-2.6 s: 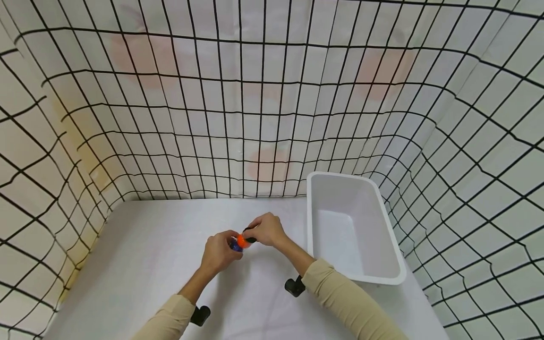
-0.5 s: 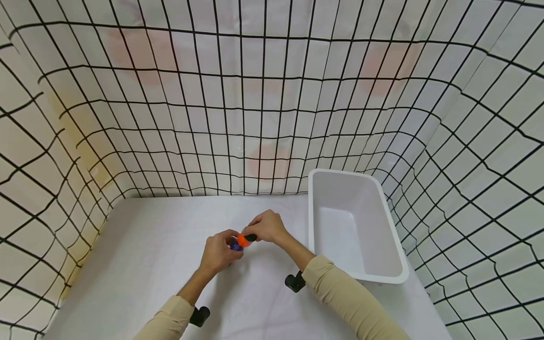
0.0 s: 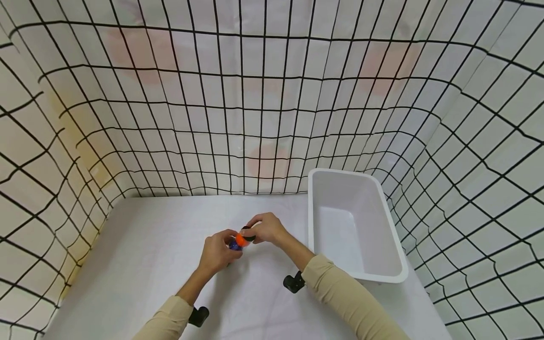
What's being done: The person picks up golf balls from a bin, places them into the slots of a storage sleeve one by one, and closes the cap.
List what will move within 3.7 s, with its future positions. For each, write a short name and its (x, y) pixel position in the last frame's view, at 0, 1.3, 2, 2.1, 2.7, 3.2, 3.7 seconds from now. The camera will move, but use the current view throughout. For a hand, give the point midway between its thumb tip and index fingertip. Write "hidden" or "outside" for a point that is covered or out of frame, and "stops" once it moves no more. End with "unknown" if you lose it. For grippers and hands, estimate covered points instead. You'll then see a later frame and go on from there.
clear sleeve with blue label and orange golf balls: (235, 246) (232, 247) (232, 247) (232, 247) (229, 250) (237, 232) (246, 228)
round black sleeve cap: (248, 234) (244, 232) (242, 232) (241, 232) (234, 233) (237, 217) (245, 214)
left hand: (245, 244) (243, 243) (243, 244) (242, 244) (237, 244) (242, 228) (251, 223)
right hand: (248, 231) (246, 232) (245, 233) (244, 233) (255, 226) (286, 207) (293, 206)

